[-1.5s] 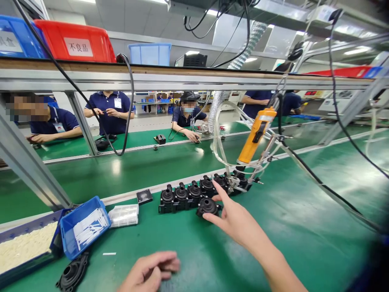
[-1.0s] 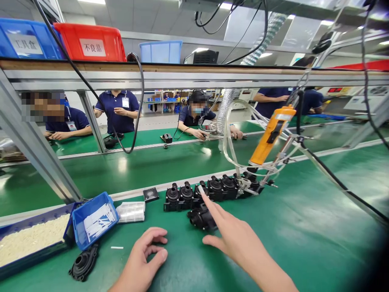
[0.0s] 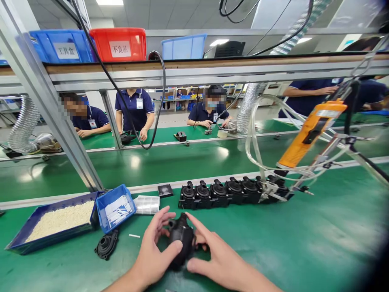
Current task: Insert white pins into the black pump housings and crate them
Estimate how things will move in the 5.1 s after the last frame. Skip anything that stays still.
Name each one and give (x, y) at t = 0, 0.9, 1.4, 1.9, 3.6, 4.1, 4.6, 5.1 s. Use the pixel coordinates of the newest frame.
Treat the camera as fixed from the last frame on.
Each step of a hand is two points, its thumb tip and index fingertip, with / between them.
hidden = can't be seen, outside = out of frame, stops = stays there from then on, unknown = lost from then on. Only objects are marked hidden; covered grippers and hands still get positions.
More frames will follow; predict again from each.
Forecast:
black pump housing: hidden outside outside outside hidden (225, 266) hidden hidden
black pump housing: (181, 241) (174, 237) (177, 234) (177, 234) hidden (247, 270) hidden hidden
curled sheet of labels: (146, 204) (146, 204) (146, 204) (146, 204) (146, 204) (146, 204) (149, 204) (169, 219)
right hand: (191, 258)/(187, 212) (188, 234)/(190, 203) (184, 238)/(191, 251) (181, 242)/(186, 254) unknown

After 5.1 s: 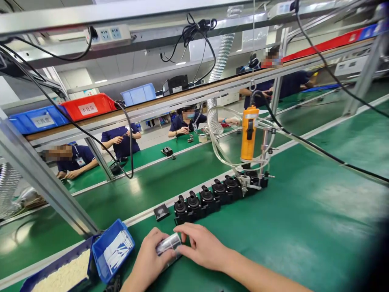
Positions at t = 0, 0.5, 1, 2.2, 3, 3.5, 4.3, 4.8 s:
black pump housing: (181, 209) (181, 209) (181, 209) (181, 209) (181, 209) (180, 213) (182, 250) (169, 240)
curled sheet of labels: (170, 245) (174, 247) (175, 249) (181, 244) (178, 240) (149, 241) (140, 233) (140, 233)
left hand: (173, 252)/(173, 245) (170, 239)/(171, 242) (169, 239)/(170, 246) (173, 245)/(175, 245) (174, 248)/(173, 233) (162, 240)/(163, 227) (188, 262)/(171, 223) (167, 238)/(160, 217)
right hand: (179, 248)/(173, 235) (180, 235)/(183, 238) (181, 233)/(182, 237) (181, 241)/(176, 210) (182, 240)/(175, 217) (175, 211)/(175, 193) (183, 228)/(179, 208) (175, 244)/(182, 210)

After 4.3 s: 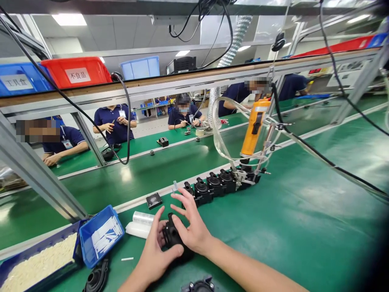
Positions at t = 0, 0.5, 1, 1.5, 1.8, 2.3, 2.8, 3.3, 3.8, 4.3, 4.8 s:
black pump housing: (174, 236) (161, 226) (161, 226) (161, 226) (161, 226) (168, 228) (227, 272) (223, 283) stops
black pump housing: (188, 193) (188, 193) (188, 193) (188, 193) (188, 193) (188, 193) (188, 193) (188, 193) (175, 225) (169, 235) (163, 223)
left hand: (180, 248)/(164, 210) (161, 225)/(153, 204) (160, 224)/(153, 205) (160, 224)/(154, 205) (160, 223)/(154, 204) (168, 236)/(159, 209) (174, 245)/(169, 217) (168, 236)/(168, 217) (169, 239)/(153, 204) (175, 249)/(165, 213) (161, 222)/(158, 209)
right hand: (177, 215)/(176, 197) (169, 231)/(177, 198) (168, 231)/(175, 200) (168, 230)/(174, 201) (168, 231)/(171, 202) (170, 247)/(165, 202) (223, 289)/(211, 234) (194, 209)/(200, 178) (176, 241)/(166, 204) (180, 235)/(174, 193) (169, 224)/(170, 200)

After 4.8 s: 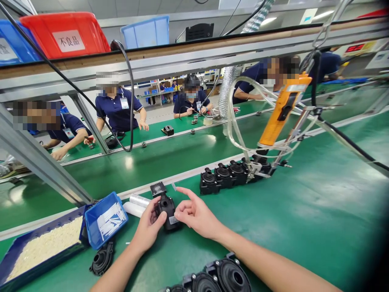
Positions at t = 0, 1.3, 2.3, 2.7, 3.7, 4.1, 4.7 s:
black pump housing: (167, 212) (166, 212) (211, 276) stops
black pump housing: (208, 180) (208, 180) (208, 180) (206, 181) (170, 220) (167, 212) (167, 212)
left hand: (166, 212)/(162, 198) (165, 211)/(162, 198) (176, 231)/(178, 214) (173, 222)/(175, 210) (177, 234)/(169, 213) (167, 213)/(162, 201) (167, 213)/(162, 201)
right hand: (174, 214)/(175, 190) (173, 221)/(171, 190) outside/(232, 230) (198, 175)/(208, 155) (180, 196)/(178, 198) (172, 212)/(179, 219) (171, 217)/(177, 222)

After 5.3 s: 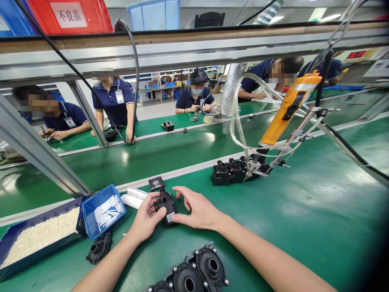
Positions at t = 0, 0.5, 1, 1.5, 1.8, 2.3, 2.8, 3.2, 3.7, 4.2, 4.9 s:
black pump housing: (167, 207) (206, 217) (234, 259) stops
black pump housing: (221, 173) (221, 173) (221, 173) (221, 173) (221, 173) (221, 173) (221, 173) (221, 173) (218, 176) (169, 208) (164, 205)
curled sheet of labels: (133, 198) (142, 200) (146, 199) (159, 208) (167, 215) (173, 220) (174, 222) (172, 219) (140, 199) stops
left hand: (167, 208)/(162, 196) (140, 209)/(148, 199) (144, 209)/(148, 205) (155, 215)/(162, 199) (166, 206)/(172, 203) (168, 210)/(169, 220) (168, 210)/(163, 223) (163, 205)/(158, 218) (160, 208)/(161, 198) (173, 220)/(168, 193) (166, 208)/(162, 192)
right hand: (172, 218)/(171, 192) (224, 223)/(208, 210) (244, 267)/(219, 228) (179, 217)/(177, 202) (177, 214)/(173, 196) (178, 209)/(178, 209) (178, 207)/(178, 204) (183, 194)/(185, 196) (215, 168)/(217, 157) (181, 190)/(181, 179) (169, 211)/(179, 214)

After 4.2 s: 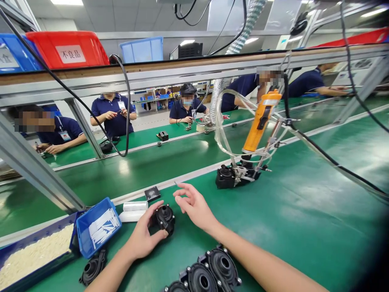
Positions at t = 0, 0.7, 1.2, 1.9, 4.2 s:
left hand: (168, 231)/(163, 203) (161, 218)/(157, 202) stops
right hand: (175, 199)/(175, 189) (164, 221)/(174, 224) (163, 222)/(172, 224) (169, 227)/(169, 209) unknown

